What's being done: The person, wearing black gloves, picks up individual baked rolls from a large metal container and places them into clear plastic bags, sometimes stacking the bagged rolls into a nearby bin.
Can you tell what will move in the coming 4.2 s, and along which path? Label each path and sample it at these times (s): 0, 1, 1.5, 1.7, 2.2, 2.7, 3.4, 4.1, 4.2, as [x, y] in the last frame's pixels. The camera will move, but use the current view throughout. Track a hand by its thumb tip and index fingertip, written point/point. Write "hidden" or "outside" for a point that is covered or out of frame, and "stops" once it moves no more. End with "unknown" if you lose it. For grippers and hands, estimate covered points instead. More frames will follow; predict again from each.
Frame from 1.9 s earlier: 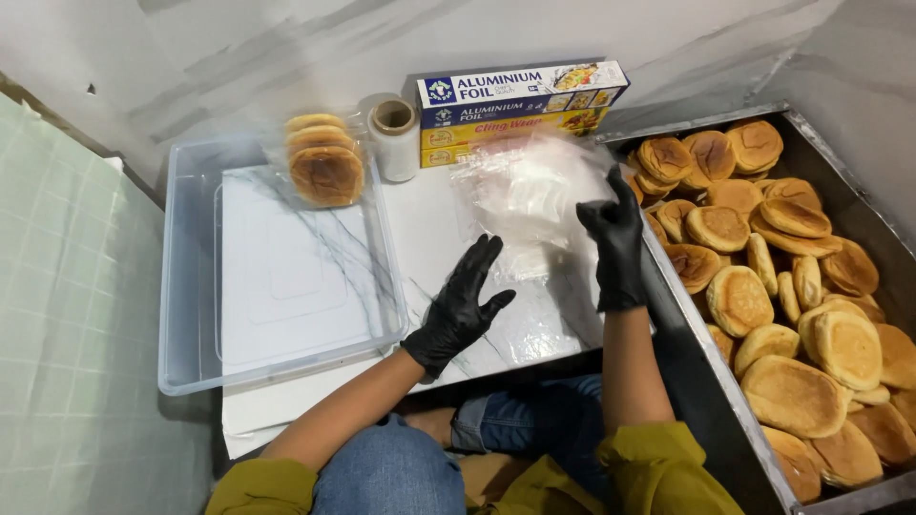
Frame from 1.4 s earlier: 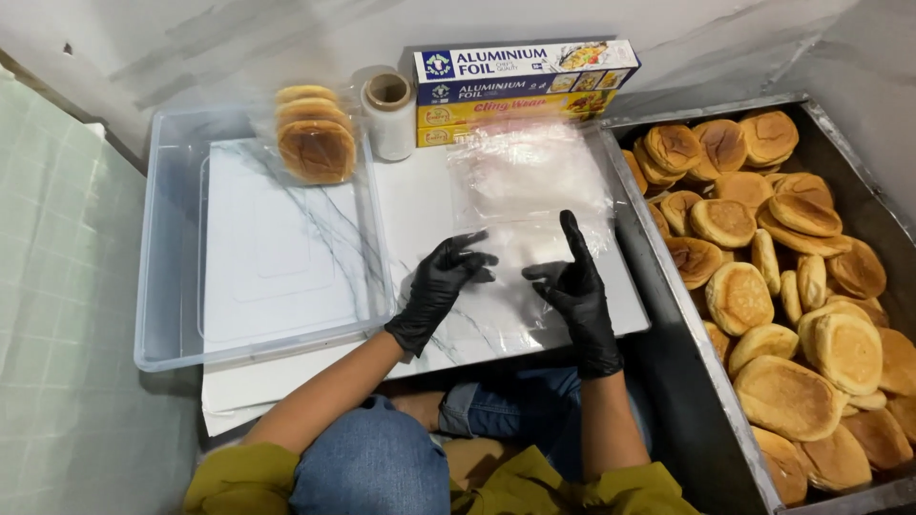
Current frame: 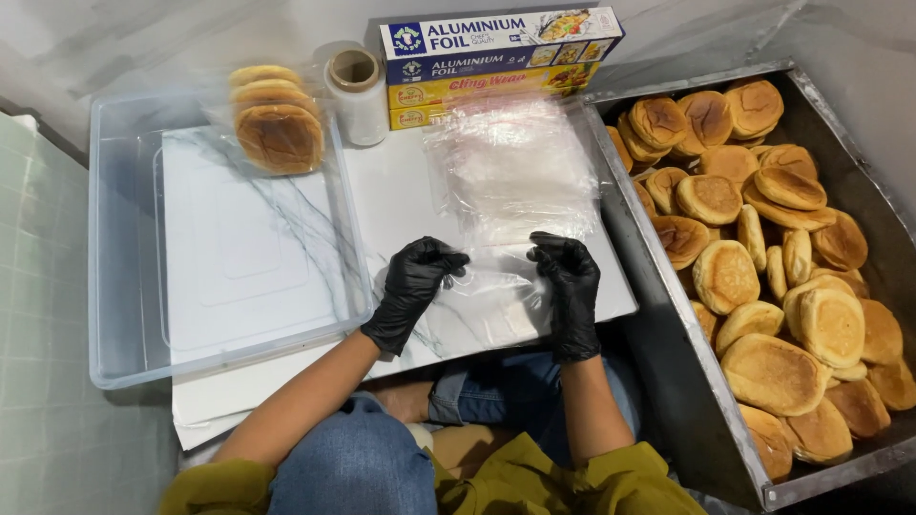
single clear plastic bag: [498, 296] [499, 288] [455, 293] [464, 276] [484, 269] [492, 291] [500, 297] [510, 293] [508, 304]
left hand: [466, 258]/[461, 256] [465, 253]/[456, 252] [450, 245]/[444, 241] [453, 247]/[462, 231] [457, 244]/[447, 236] [475, 258]/[469, 235] [467, 268]/[471, 258] [473, 273]/[465, 215] [475, 258]/[472, 211]
right hand: [535, 250]/[544, 239] [554, 244]/[565, 230] [428, 316]/[461, 247] [499, 275]/[507, 238] [515, 271]/[522, 221] [522, 257]/[530, 255] [541, 262]/[550, 259] [577, 239]/[581, 240] [570, 243]/[572, 244]

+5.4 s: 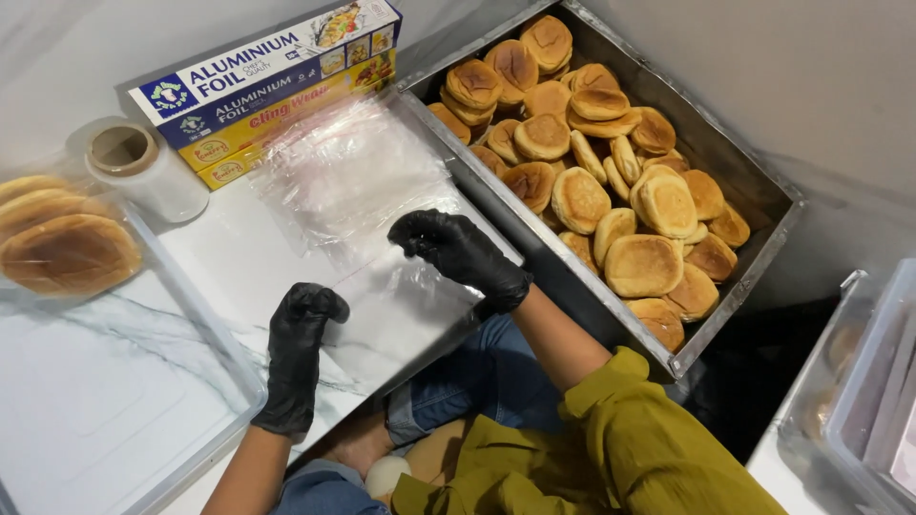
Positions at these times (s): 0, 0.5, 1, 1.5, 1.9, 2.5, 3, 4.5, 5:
golden baked roll: [580, 200] [577, 200] [568, 194] [573, 161] [476, 162] [346, 222] [342, 244] [366, 305] [372, 298]
single clear plastic bag: [401, 303] [406, 314] [403, 318] [397, 321] [397, 311] [394, 321] [383, 330] [390, 332] [383, 336]
left hand: [336, 295]/[340, 304] [335, 292]/[334, 306] [339, 286]/[330, 298] [335, 285]/[328, 294] [330, 289]/[324, 288] [346, 304]/[341, 293] [336, 298]/[339, 299] [346, 292]/[324, 269] [362, 298]/[333, 297]
right hand: [399, 244]/[390, 242] [571, 187]/[576, 163] [566, 167]/[574, 144] [552, 188]/[589, 123] [489, 173]/[512, 115] [403, 203]/[370, 189] [391, 273]/[359, 225] [360, 288]/[341, 259] [361, 290]/[344, 264]

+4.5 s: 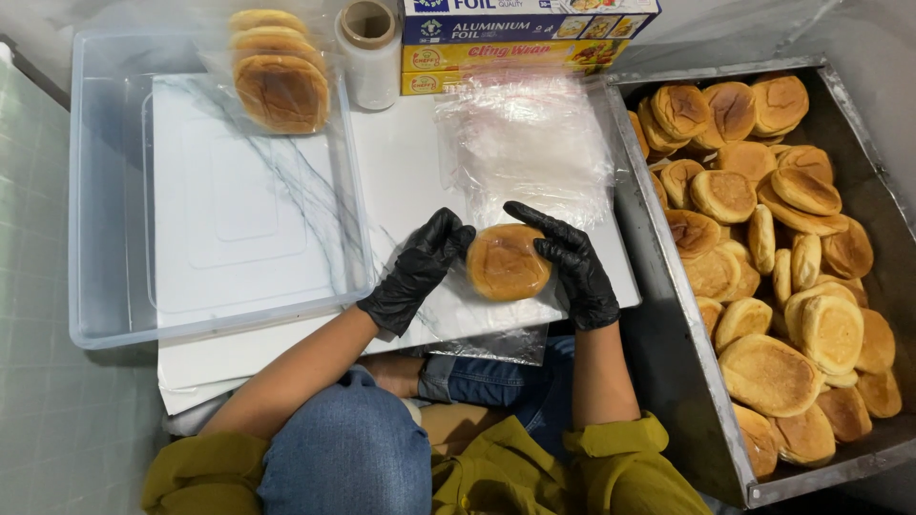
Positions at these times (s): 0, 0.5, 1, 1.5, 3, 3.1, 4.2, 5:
golden baked roll: [508, 262] [502, 258] [490, 224] [494, 235] [491, 256] [491, 256] [498, 251] [490, 250]
single clear plastic bag: [498, 298] [497, 297] [496, 266] [500, 268] [487, 274] [487, 274] [491, 264] [494, 254]
left hand: [467, 242]/[458, 211] [490, 254]/[464, 240] [478, 219]/[449, 223] [473, 223]/[444, 232] [493, 237]/[481, 206] [491, 239]/[478, 207] [499, 241]/[484, 188] [481, 235]/[468, 185]
right hand: [518, 243]/[512, 210] [512, 246]/[509, 215] [487, 222]/[494, 172] [506, 206]/[517, 193] [520, 206]/[525, 202] [506, 210]/[513, 195] [505, 221]/[514, 203] [562, 184]/[578, 158]

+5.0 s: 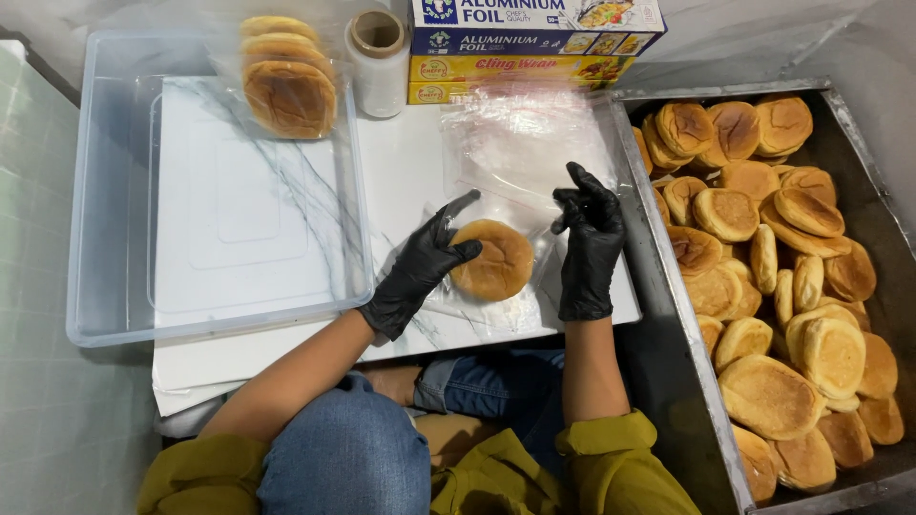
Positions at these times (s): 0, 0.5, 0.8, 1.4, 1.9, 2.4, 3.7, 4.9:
golden baked roll: [491, 260] [488, 247] [494, 253] [495, 256] [496, 246] [516, 231] [472, 209] [510, 246]
single clear plastic bag: [494, 265] [496, 245] [501, 243] [496, 239] [495, 229] [517, 214] [464, 192] [514, 223]
left hand: [481, 246]/[471, 196] [480, 236]/[460, 181] [466, 230]/[485, 200] [463, 216]/[482, 199] [460, 203]/[454, 191] [485, 238]/[482, 216] [478, 212]/[464, 202] [496, 249]/[496, 232]
right hand: [565, 198]/[581, 173] [544, 217]/[543, 208] [552, 216]/[551, 215] [557, 210]/[545, 205] [516, 233]/[520, 219] [536, 217]/[540, 210] [546, 224]/[557, 194] [588, 215]/[578, 212]

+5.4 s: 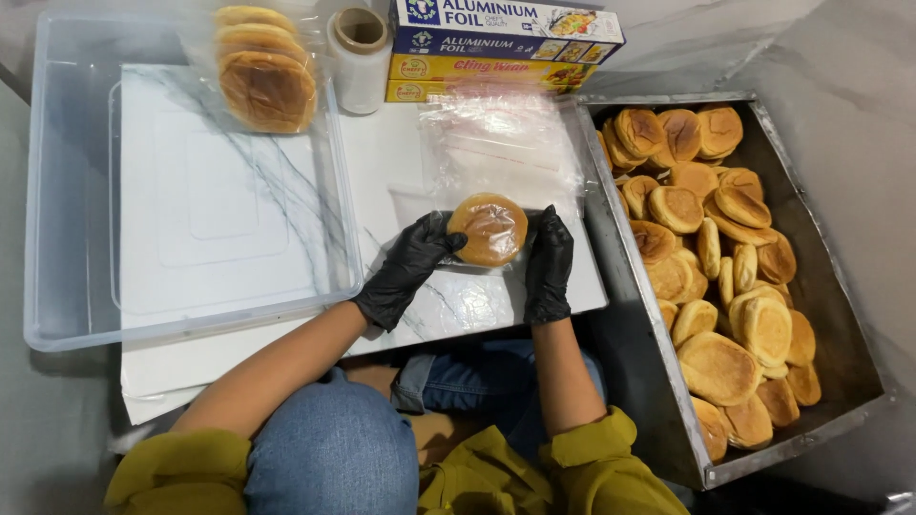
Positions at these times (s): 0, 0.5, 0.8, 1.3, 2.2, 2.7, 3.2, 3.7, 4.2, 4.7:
golden baked roll: [487, 230] [484, 225] [481, 222] [482, 227] [502, 228] [504, 222] [493, 222] [481, 218] [513, 246] [530, 243]
single clear plastic bag: [491, 212] [488, 205] [485, 202] [486, 208] [503, 211] [502, 208] [494, 208] [487, 205] [515, 231] [531, 227]
left hand: [477, 238]/[473, 221] [474, 237]/[466, 215] [474, 235]/[464, 214] [476, 233]/[463, 212] [476, 186]/[483, 179] [516, 228]/[489, 193] [494, 225]/[481, 209] [473, 216]/[460, 198] [495, 235]/[494, 226] [523, 219]/[505, 193]
right hand: [545, 216]/[533, 221] [557, 208]/[528, 215] [520, 212]/[515, 215] [521, 201]/[508, 219] [530, 197]/[522, 194] [543, 168]/[534, 182] [570, 186]/[565, 184] [549, 233]/[546, 214] [545, 198]/[523, 201] [568, 193]/[547, 196]

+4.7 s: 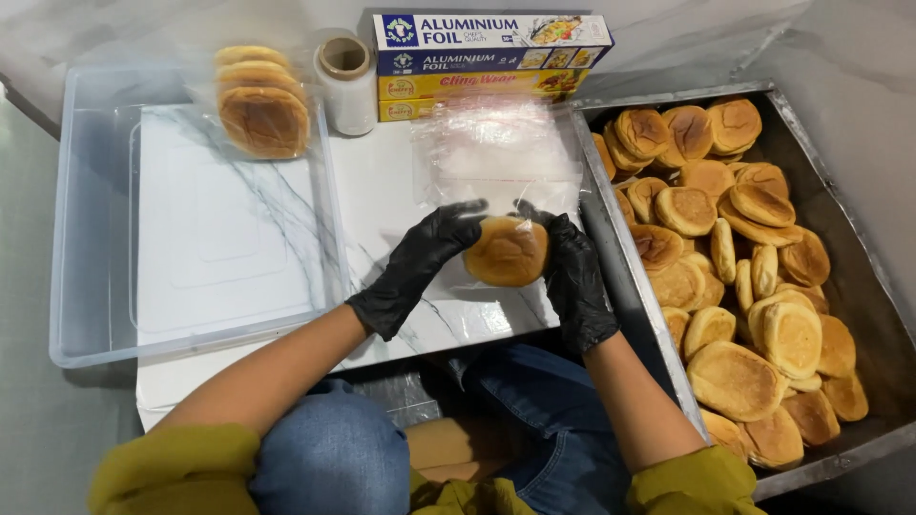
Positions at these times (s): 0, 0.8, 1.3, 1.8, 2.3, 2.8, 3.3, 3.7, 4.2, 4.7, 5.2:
golden baked roll: [505, 252] [501, 233] [494, 233] [501, 240] [496, 247] [511, 255] [499, 283] [493, 282] [515, 262] [526, 248] [504, 267]
single clear plastic bag: [505, 236] [502, 224] [499, 227] [503, 230] [496, 237] [514, 246] [506, 281] [494, 282] [511, 261] [526, 246] [507, 268]
left hand: [495, 229]/[482, 203] [485, 209]/[484, 202] [474, 204]/[478, 204] [466, 214]/[460, 209] [450, 210]/[445, 168] [490, 245]/[503, 223] [496, 292]/[494, 257] [494, 292]/[490, 255] [474, 223]/[472, 217] [487, 200]/[474, 200] [514, 221]/[503, 208]
right hand: [540, 201]/[521, 204] [550, 209]/[552, 211] [550, 217]/[551, 215] [551, 215]/[563, 204] [549, 228]/[557, 193] [548, 230]/[555, 195] [583, 233]/[557, 204] [505, 275]/[530, 262] [530, 244]/[544, 240] [541, 228]/[553, 221] [511, 254]/[531, 238]

